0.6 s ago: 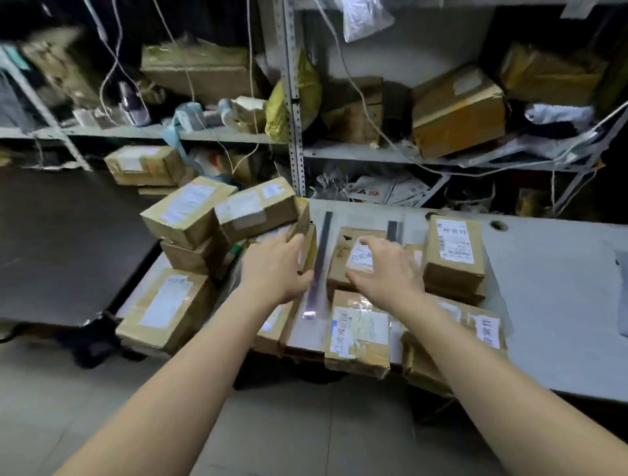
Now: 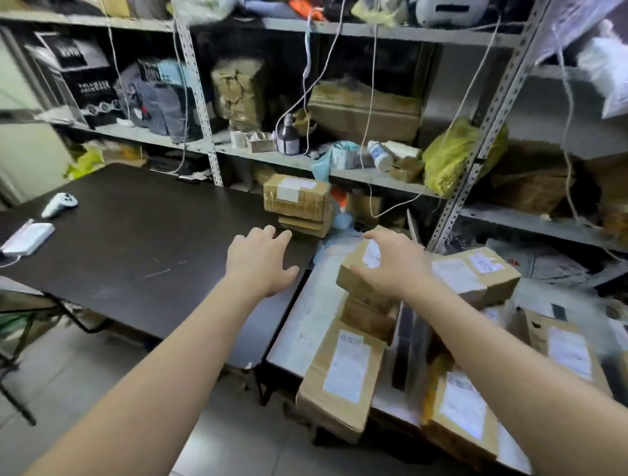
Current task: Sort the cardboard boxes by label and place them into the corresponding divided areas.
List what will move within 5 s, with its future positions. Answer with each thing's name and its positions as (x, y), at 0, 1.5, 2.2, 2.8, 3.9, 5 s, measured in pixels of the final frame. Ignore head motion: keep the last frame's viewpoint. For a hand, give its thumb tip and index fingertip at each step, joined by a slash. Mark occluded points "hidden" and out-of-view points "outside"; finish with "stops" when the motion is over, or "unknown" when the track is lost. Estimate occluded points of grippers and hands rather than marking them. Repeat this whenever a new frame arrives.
taped cardboard box with white label folded over its edge: (296, 196) (299, 174) (484, 260) outside (610, 356) hidden
left hand: (300, 260)/(289, 225) (279, 161)/(282, 161) (442, 224)/(434, 230) outside/(622, 324) (597, 317)/(570, 288) (243, 222)/(237, 200)
right hand: (352, 262)/(362, 231) (309, 176)/(324, 174) (557, 292)/(573, 282) outside outside (314, 227)/(324, 204)

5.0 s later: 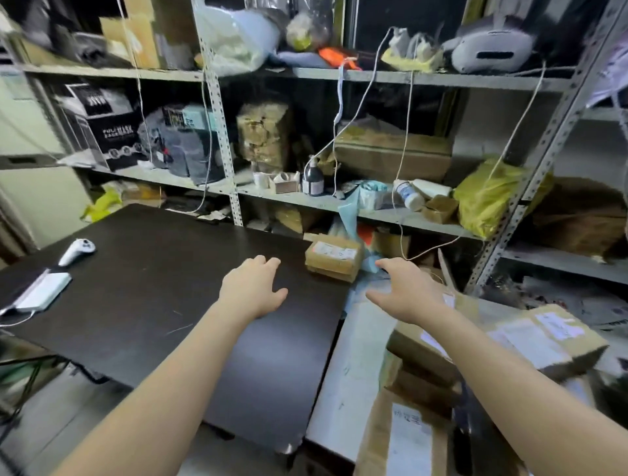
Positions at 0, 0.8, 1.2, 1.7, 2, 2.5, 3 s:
small flat cardboard box with red-stamped, handwritten label: (334, 257) (333, 255) (333, 259) (350, 228) (410, 244) outside outside
left hand: (287, 285)/(277, 258) (305, 253)/(299, 244) (314, 250)/(314, 247) (325, 221)/(327, 219) (373, 235)/(369, 231) outside outside
right hand: (367, 290)/(374, 261) (338, 259)/(347, 250) (332, 269)/(343, 259) (345, 244)/(362, 233) (411, 274)/(436, 253) outside outside

